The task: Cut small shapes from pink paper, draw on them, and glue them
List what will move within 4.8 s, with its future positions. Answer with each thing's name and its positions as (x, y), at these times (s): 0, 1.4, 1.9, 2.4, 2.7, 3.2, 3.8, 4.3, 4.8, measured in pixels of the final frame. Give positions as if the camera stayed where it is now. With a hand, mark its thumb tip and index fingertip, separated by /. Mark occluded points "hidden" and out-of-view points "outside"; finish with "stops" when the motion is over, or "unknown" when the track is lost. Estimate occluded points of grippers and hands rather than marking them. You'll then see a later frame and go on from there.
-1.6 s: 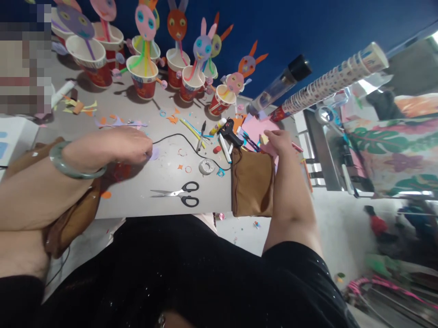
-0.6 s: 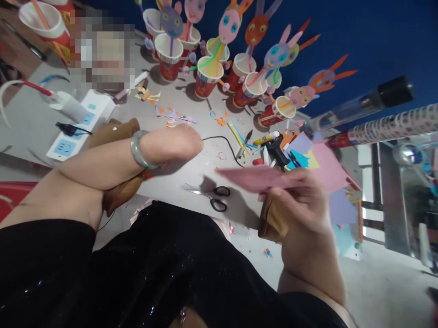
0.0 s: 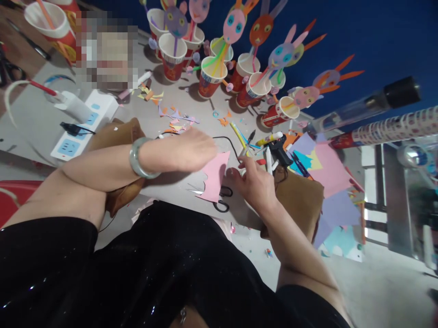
small red bottle cap: (261, 162) (254, 160) (206, 154) (207, 154) (207, 155) (208, 155) stops
black and clear pen: (248, 142) (248, 142) (248, 142) (248, 142) (253, 144) (261, 146) (226, 156) stops
left hand: (202, 152)/(198, 156) (195, 187)/(206, 177) unknown
right hand: (233, 170)/(236, 161) (253, 162)/(253, 160) (208, 159)/(205, 157) (258, 145)/(250, 142) (254, 145)/(248, 145) (258, 144)/(253, 143) (225, 168)/(210, 160) (227, 170)/(213, 164) unknown

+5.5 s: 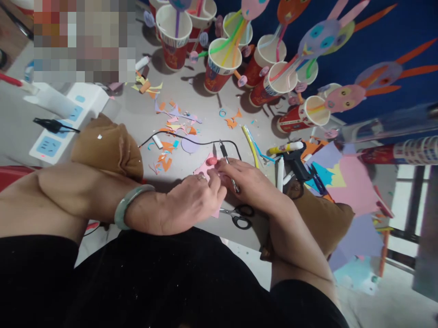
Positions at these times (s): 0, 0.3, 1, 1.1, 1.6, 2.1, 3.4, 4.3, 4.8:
black and clear pen: (229, 168) (236, 164) (238, 167) (242, 160) (227, 151) (229, 148) (238, 146) (234, 144) (244, 139)
left hand: (208, 185)/(214, 178) (202, 185)/(205, 182) (201, 187)/(206, 185) (202, 185)/(207, 184) (198, 187)/(208, 183) (198, 187)/(207, 181) (205, 186)/(212, 182) (208, 177)/(213, 175) (206, 176)/(209, 175)
right hand: (229, 181)/(214, 174) (237, 178)/(220, 170) (232, 180)/(223, 177) (229, 173)/(223, 170) (216, 165)/(211, 161) (216, 162)/(212, 157) (220, 162)/(220, 155) (217, 162)/(216, 153) (231, 157)/(225, 146)

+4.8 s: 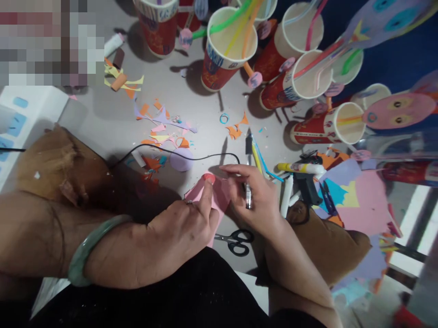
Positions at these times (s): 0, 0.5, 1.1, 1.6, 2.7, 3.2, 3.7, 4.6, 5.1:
black and clear pen: (248, 169) (259, 174) (273, 180) (219, 149) (228, 149) (242, 167) (245, 189) (220, 216) (203, 216)
left hand: (196, 209)/(201, 203) (188, 216)/(201, 209) (192, 210)/(203, 202) (198, 211)/(208, 204) (197, 210)/(206, 204) (199, 208)/(205, 198) (196, 209)/(217, 194) (196, 196)/(205, 185) (198, 198)/(206, 183)

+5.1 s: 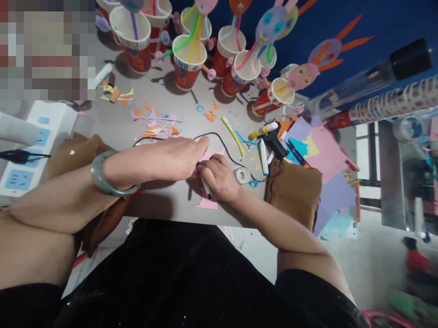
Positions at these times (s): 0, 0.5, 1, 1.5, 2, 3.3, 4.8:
black and clear pen: (205, 182) (206, 182) (209, 183) (205, 182) (232, 160) (239, 130) (218, 126)
left hand: (197, 164)/(200, 155) (198, 161)/(200, 155) (195, 159)/(198, 154) (196, 161)/(199, 155) (192, 159)/(197, 153) (193, 168)/(208, 164) (194, 173)/(201, 174)
right hand: (199, 172)/(196, 174) (201, 171)/(198, 176) (203, 174)/(202, 179) (202, 172)/(198, 176) (218, 156)/(219, 159) (220, 130)/(223, 140) (205, 134)/(215, 142)

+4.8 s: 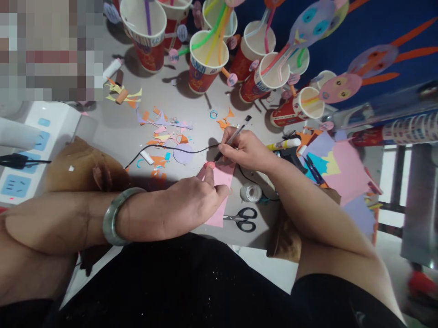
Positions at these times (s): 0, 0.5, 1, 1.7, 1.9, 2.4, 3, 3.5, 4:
small red bottle cap: (209, 166) (210, 166) (227, 160) (216, 169) stops
black and clear pen: (233, 138) (229, 159) (246, 156) (233, 163) stops
left hand: (201, 190)/(209, 189) (204, 182)/(219, 173) (207, 200)/(217, 196) (199, 203)/(206, 194) (198, 201)/(206, 190) (199, 201)/(202, 197) (212, 196)/(219, 183) (212, 197)/(218, 184) (210, 200)/(220, 182)
right hand: (216, 146)/(226, 156) (214, 168)/(210, 163) (223, 165)/(224, 157) (214, 175)/(213, 164) (215, 175)/(213, 165) (213, 173)/(211, 167) (219, 171)/(213, 167) (216, 174)/(214, 165) (217, 174)/(216, 164)

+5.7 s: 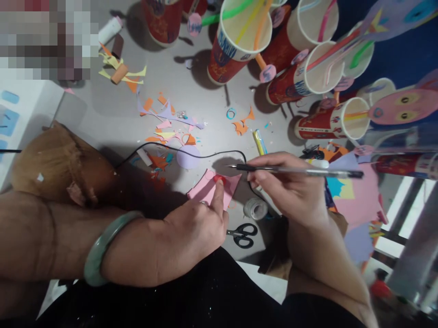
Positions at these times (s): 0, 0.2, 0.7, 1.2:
black and clear pen: (296, 170) (254, 150) (239, 148) (242, 151)
right hand: (255, 170)/(246, 161) (229, 161)/(226, 165) (223, 162)/(223, 167) (226, 165)/(225, 170)

